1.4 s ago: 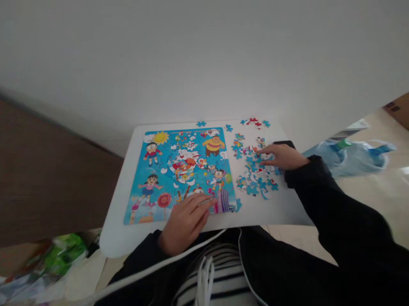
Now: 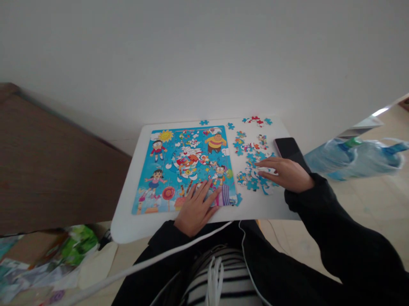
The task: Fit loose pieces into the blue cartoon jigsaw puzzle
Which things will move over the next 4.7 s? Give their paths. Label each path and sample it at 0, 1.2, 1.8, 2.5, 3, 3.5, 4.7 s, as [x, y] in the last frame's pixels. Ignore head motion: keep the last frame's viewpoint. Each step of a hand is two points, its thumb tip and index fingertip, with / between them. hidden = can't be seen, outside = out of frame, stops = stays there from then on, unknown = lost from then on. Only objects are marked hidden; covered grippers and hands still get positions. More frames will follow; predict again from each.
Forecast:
left hand: [217, 207]/[221, 189] [195, 191]/[191, 173] [188, 185]/[186, 163] [194, 177]/[191, 152] [184, 185]/[186, 157] [184, 182]/[186, 159] [195, 178]/[197, 163]
right hand: [259, 172]/[254, 166] [218, 189]/[212, 179] [214, 186]/[209, 171] [214, 177]/[210, 165] [209, 178]/[207, 157] [211, 177]/[210, 159] [251, 138]/[250, 132]

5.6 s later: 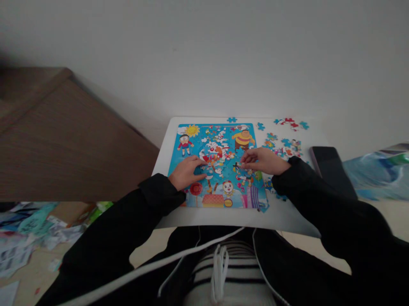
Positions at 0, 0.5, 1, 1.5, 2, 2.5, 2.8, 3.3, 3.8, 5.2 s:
puzzle piece with black marking: [238, 166] [241, 169] [277, 141] [283, 128] [288, 130] stops
left hand: [207, 175]/[207, 166] [217, 184]/[218, 170] [217, 180]/[221, 161] [217, 172]/[214, 162] [222, 158]/[217, 152] [214, 156]/[208, 155] [222, 148]/[216, 151] [263, 144]/[259, 143] [261, 135]/[264, 128] [214, 170]/[217, 154]
right hand: [240, 167]/[241, 166] [241, 177]/[239, 172] [276, 143]/[279, 140] [282, 130]/[282, 131] [289, 130]/[292, 126] [220, 159]/[220, 154] [234, 151]/[234, 152] [272, 164]/[270, 166] [270, 148]/[264, 142] [311, 168]/[330, 151]

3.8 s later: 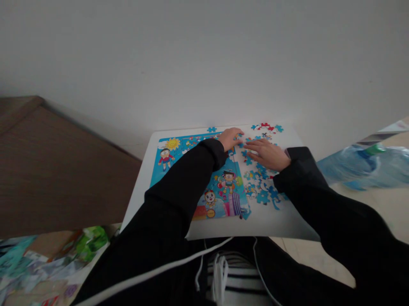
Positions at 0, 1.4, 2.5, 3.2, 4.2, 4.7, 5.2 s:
black smartphone: [302, 156] [303, 170] stops
left hand: [242, 141]/[244, 135] [197, 181]/[200, 165] [199, 173]/[199, 146] [197, 174]/[197, 153] [197, 176]/[195, 156] stops
right hand: [248, 154]/[244, 149] [288, 170]/[303, 151] [201, 170]/[198, 145] [207, 177]/[199, 155] [323, 192]/[318, 182] [321, 182]/[315, 175] [297, 179]/[320, 159]

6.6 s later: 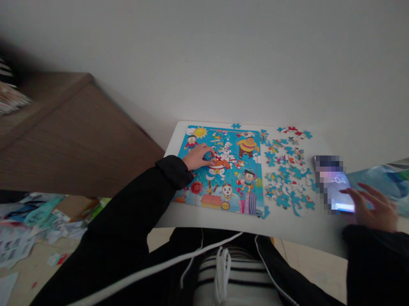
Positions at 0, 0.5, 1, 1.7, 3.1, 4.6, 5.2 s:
blue puzzle piece: [208, 156] [208, 156] [207, 156] [195, 159] [213, 166] [256, 174] [256, 177]
left hand: [214, 165]/[214, 157] [213, 164]/[214, 158] [213, 164]/[213, 157] [207, 166]/[203, 160] [225, 174]/[222, 166] [259, 182]/[264, 167] [261, 184]/[263, 173]

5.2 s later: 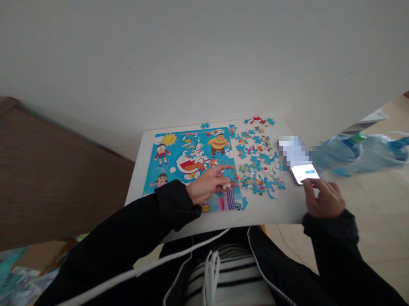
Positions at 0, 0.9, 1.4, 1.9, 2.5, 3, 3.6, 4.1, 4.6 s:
left hand: [233, 180]/[235, 168] [229, 184]/[231, 172] [229, 184]/[231, 172] [227, 184]/[231, 172] [229, 186]/[232, 173] stops
right hand: [306, 182]/[303, 184] [303, 175]/[306, 173] [313, 176]/[316, 176] [318, 177]/[317, 178] [313, 180]/[312, 179] [314, 169]/[315, 168] [307, 167]/[306, 167] [319, 171]/[319, 171] [321, 172]/[320, 172]

